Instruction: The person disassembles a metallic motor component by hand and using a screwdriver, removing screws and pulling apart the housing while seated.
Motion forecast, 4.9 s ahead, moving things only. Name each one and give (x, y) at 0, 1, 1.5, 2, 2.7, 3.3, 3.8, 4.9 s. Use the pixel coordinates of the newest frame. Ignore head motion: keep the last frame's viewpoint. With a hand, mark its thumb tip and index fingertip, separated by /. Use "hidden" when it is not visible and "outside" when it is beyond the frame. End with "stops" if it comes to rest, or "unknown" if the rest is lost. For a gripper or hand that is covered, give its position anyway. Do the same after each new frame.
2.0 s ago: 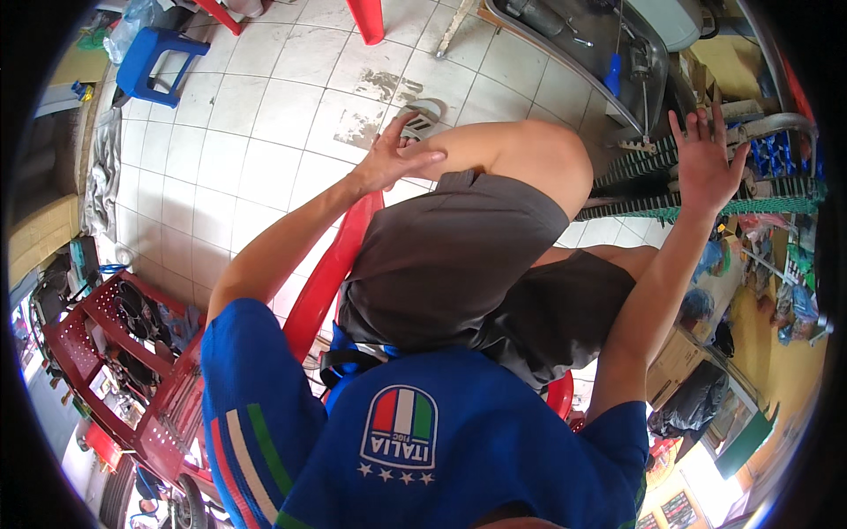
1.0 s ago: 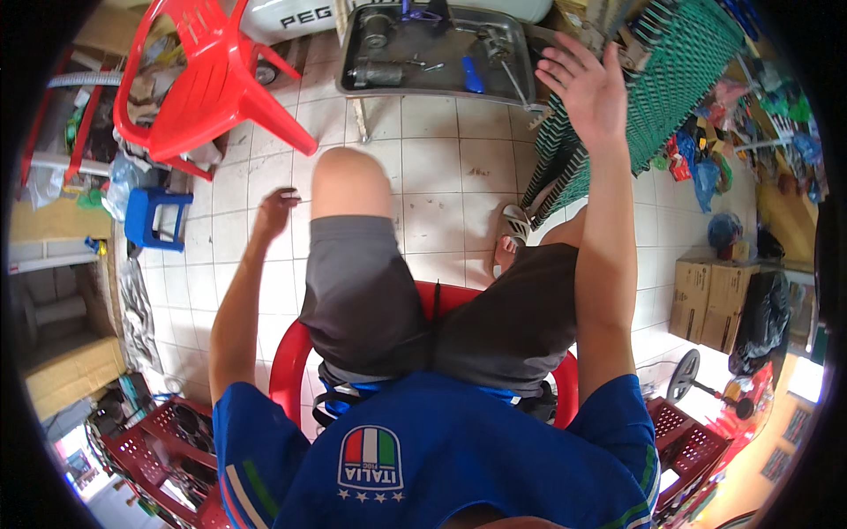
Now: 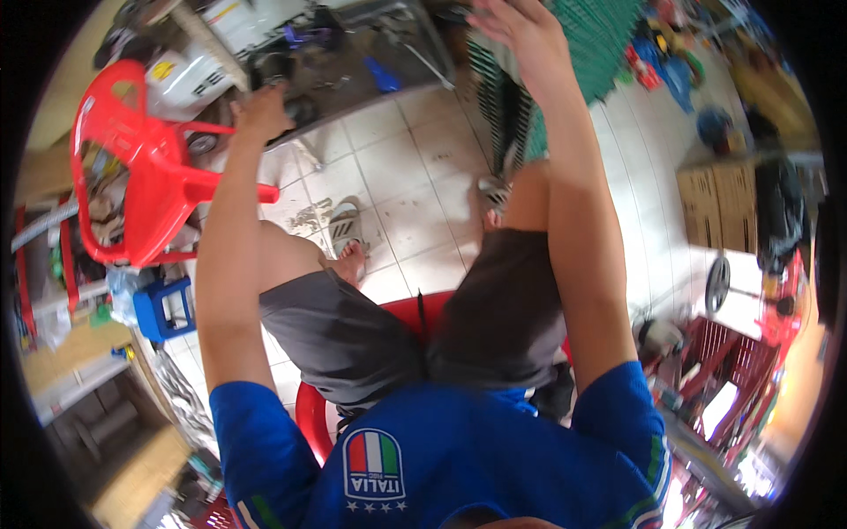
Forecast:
cylindrical metal motor: (296, 112) (296, 112) (296, 112) (296, 112) (296, 112) (296, 112) (296, 112) (279, 81)
left hand: (285, 124)/(284, 83) (270, 122)/(276, 88) (273, 120)/(273, 83) (280, 119)/(275, 80) (281, 119)/(276, 79) (279, 116)/(271, 70) (271, 114)/(258, 68) (289, 95)/(270, 60)
right hand: outside/(470, 0) (575, 181)/(574, 189) (482, 246)/(505, 241) (491, 239)/(507, 245) (493, 238)/(507, 247) (501, 234)/(514, 245) (492, 243)/(505, 246) (543, 182)/(540, 186)

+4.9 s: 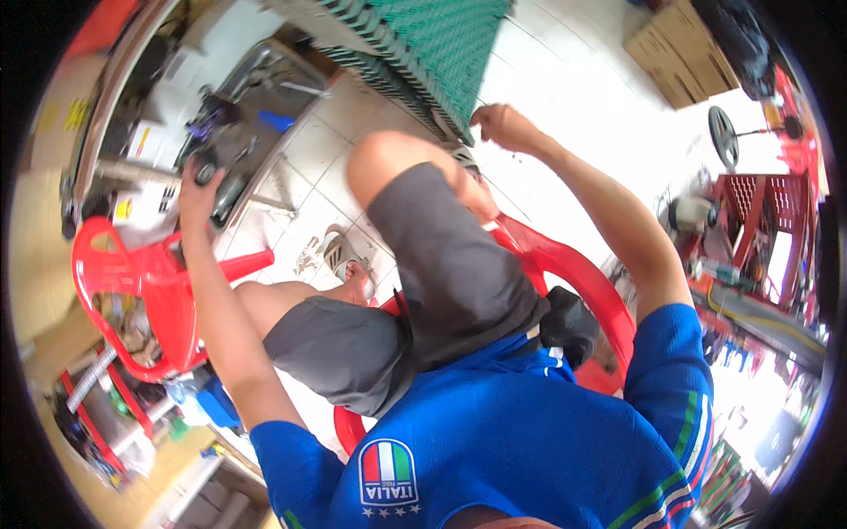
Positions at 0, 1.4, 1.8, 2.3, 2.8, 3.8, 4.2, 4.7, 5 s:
cylindrical metal motor: (205, 169) (227, 187) (166, 168) (169, 148) (185, 138) (186, 143) (210, 124) (227, 107) (213, 113)
left hand: (223, 173)/(194, 154) (248, 194)/(232, 172) (183, 157)/(181, 158) (191, 140)/(188, 144) (205, 135)/(212, 141) (205, 136)/(212, 137) (233, 113)/(231, 124) (250, 105)/(245, 112) (247, 113)/(233, 113)
right hand: (475, 124)/(477, 128) (278, 107)/(280, 92) (229, 138)/(244, 136) (216, 97)/(220, 131) (213, 90)/(230, 114) (212, 91)/(225, 106) (233, 71)/(247, 90) (254, 61)/(257, 74) (250, 68)/(245, 77)

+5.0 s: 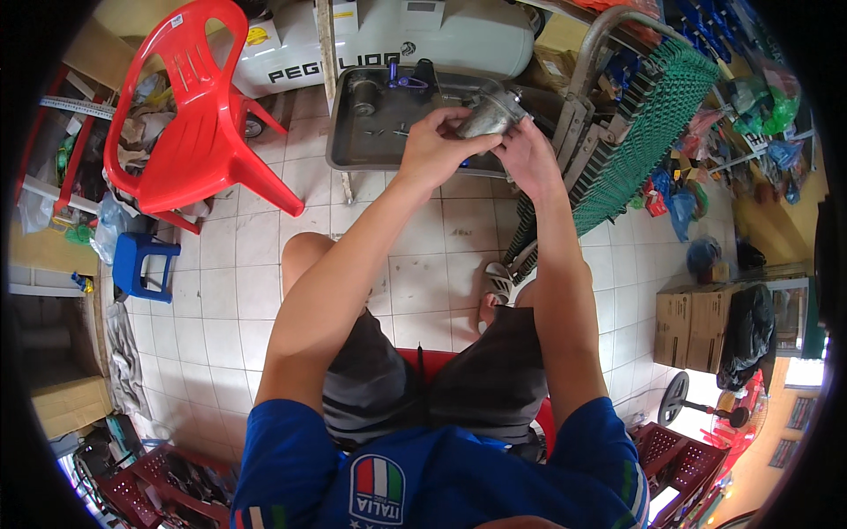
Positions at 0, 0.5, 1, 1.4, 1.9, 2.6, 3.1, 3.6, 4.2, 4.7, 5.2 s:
cylindrical metal motor: (490, 115) (508, 138) (468, 152) (375, 85) (373, 88) (403, 103) (412, 128) (285, 140) (296, 120) (308, 115) (323, 113)
thick metal bolt: (420, 138) (420, 138) (420, 138) (420, 138) (423, 143) (422, 78) (427, 112) (453, 123) (439, 122) (429, 121) (421, 124)
left hand: (496, 142)/(467, 117) (516, 173)/(493, 121) (479, 184)/(465, 158) (398, 97)/(373, 87) (379, 81)/(363, 81) (406, 105)/(390, 93) (423, 132)/(387, 113) (290, 128)/(268, 142) (298, 111)/(282, 121) (306, 107)/(298, 115) (317, 106)/(311, 115)
right hand: (522, 117)/(499, 108) (534, 146)/(522, 124) (490, 151)/(484, 139) (448, 123)/(456, 119) (434, 146)/(435, 139) (439, 93)/(440, 80) (447, 119)/(448, 109) (456, 130)/(462, 124) (425, 139)/(432, 131) (432, 128)/(437, 126) (414, 131)/(413, 126)

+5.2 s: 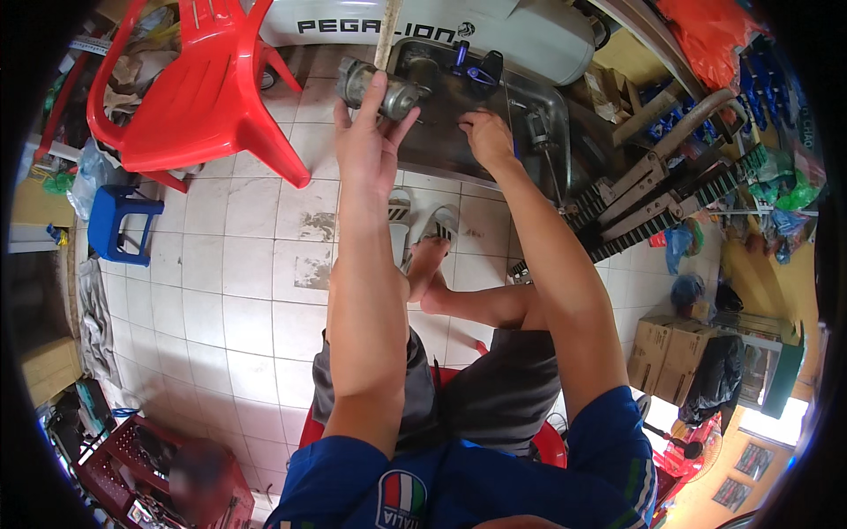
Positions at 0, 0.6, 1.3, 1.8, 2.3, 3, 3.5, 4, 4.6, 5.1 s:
cylindrical metal motor: (379, 90) (436, 99) (492, 146) (502, 158) (500, 158) (510, 161) (511, 158) (503, 152) (492, 175) (436, 119)
thin metal screw: hidden (486, 77) (516, 133) (520, 140) (523, 149) (524, 140) (529, 136) (524, 136) hidden hidden
left hand: (379, 82)/(358, 86) (445, 92)/(426, 82) (507, 163)/(466, 119) (519, 178)/(478, 130) (513, 167)/(478, 136) (516, 167)/(488, 138) (520, 171)/(484, 129) (519, 172)/(466, 124) (498, 146)/(473, 100) (428, 112)/(418, 80)
right hand: (461, 126)/(460, 119) (496, 79)/(494, 74) (520, 141)/(522, 132) (523, 148)/(527, 142) (526, 158)/(529, 150) (526, 150)/(532, 141) (532, 144)/(536, 137) (528, 144)/(531, 137) (519, 125)/(524, 121) (492, 213)/(492, 215)

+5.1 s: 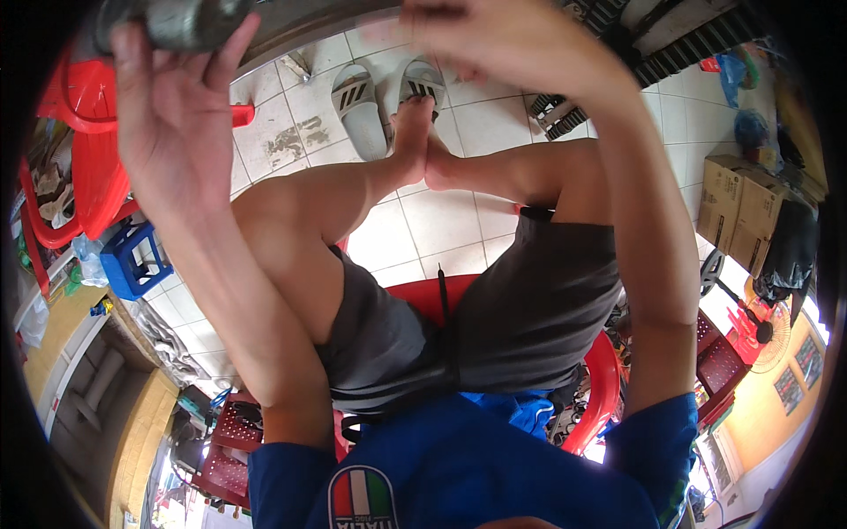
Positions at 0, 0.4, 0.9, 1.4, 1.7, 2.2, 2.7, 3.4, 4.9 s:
cylindrical metal motor: (179, 20) (177, 24) (162, 27) hidden hidden hidden outside outside outside
left hand: (114, 58)/(132, 13) (81, 87)/(119, 8) unknown
right hand: (381, 60)/(413, 57) (344, 135)/(354, 102) (363, 103)/(392, 97) (428, 72)/(375, 120) (433, 60)/(371, 104) (484, 28)/(345, 61) (538, 1)/outside outside (665, 40)/outside

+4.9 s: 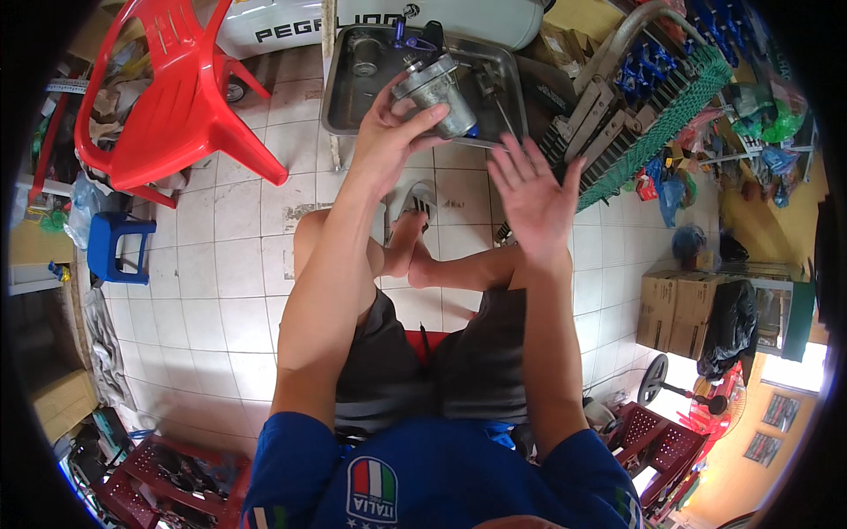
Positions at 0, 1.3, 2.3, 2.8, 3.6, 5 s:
cylindrical metal motor: (438, 95) (398, 90) (336, 111) (398, 86) (611, 148) (448, 106)
left hand: (443, 109)/(418, 78) (399, 88)/(376, 68) (308, 93)/(306, 101) (415, 81)/(383, 76) (633, 183)/(585, 126) (430, 109)/(432, 96)
right hand: (573, 158)/(525, 137) (482, 176)/(485, 172) unknown

